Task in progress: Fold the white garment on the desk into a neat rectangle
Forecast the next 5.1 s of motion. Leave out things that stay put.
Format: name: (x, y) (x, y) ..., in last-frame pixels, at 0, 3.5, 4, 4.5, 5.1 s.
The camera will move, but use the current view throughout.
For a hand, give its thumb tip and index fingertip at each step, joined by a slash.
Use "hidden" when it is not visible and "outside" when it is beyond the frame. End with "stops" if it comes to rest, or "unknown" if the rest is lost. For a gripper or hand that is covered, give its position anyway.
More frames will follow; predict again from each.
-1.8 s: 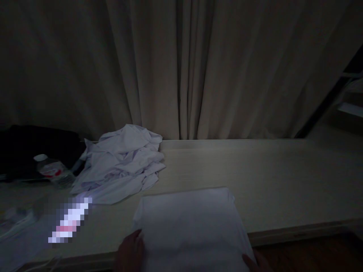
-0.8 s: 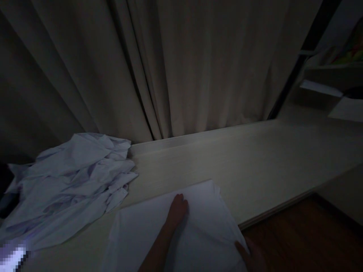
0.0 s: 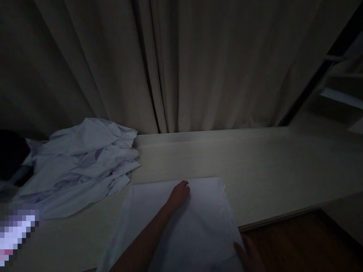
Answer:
folded white garment: (175, 228) (151, 228) (146, 234) (134, 238) (141, 236)
left hand: (187, 189)/(188, 186) (165, 178)/(165, 177) (123, 208)/(126, 206) (113, 210)/(117, 205) (103, 262)/outside

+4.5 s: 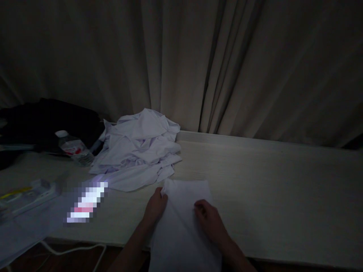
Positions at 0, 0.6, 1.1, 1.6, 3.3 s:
folded white garment: (185, 228) (188, 228) (206, 229) (213, 232) (233, 243)
left hand: (164, 195)/(165, 191) (159, 241)/(152, 251) unknown
right hand: (197, 210)/(194, 208) (205, 183)/(203, 183) (221, 187)/(220, 188) (239, 194)/(237, 196) outside

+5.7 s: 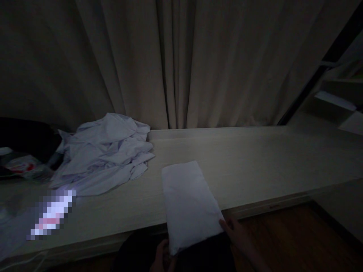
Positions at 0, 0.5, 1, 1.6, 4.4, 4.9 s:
folded white garment: (190, 204) (190, 204) (189, 204) (189, 203) (197, 208) (197, 211)
right hand: (222, 220)/(224, 225) (220, 215)/(223, 221) (222, 213)/(224, 219) (216, 210)/(217, 216) unknown

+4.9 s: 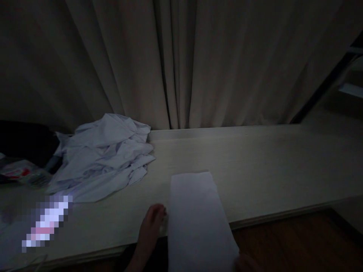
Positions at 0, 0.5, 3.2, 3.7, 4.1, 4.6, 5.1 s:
folded white garment: (200, 224) (200, 229) (202, 228) (204, 228) (203, 231) (206, 235) (206, 240)
left hand: (164, 207)/(163, 206) outside/(170, 261) outside (156, 271)/(160, 268) outside (169, 266)/(173, 269) (176, 262)/(178, 259)

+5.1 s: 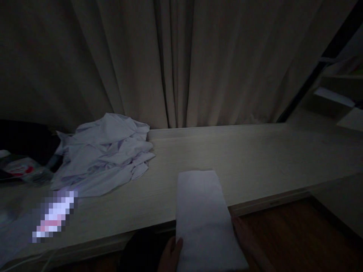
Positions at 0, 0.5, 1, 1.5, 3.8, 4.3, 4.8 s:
folded white garment: (205, 222) (205, 224) (207, 229) (207, 230) (209, 218) (205, 215) (201, 209)
left hand: (180, 240)/(181, 240) (185, 251)/(179, 245) unknown
right hand: (231, 219)/(226, 220) (228, 215)/(224, 223) (230, 220)/(226, 227) (230, 222)/(226, 228) unknown

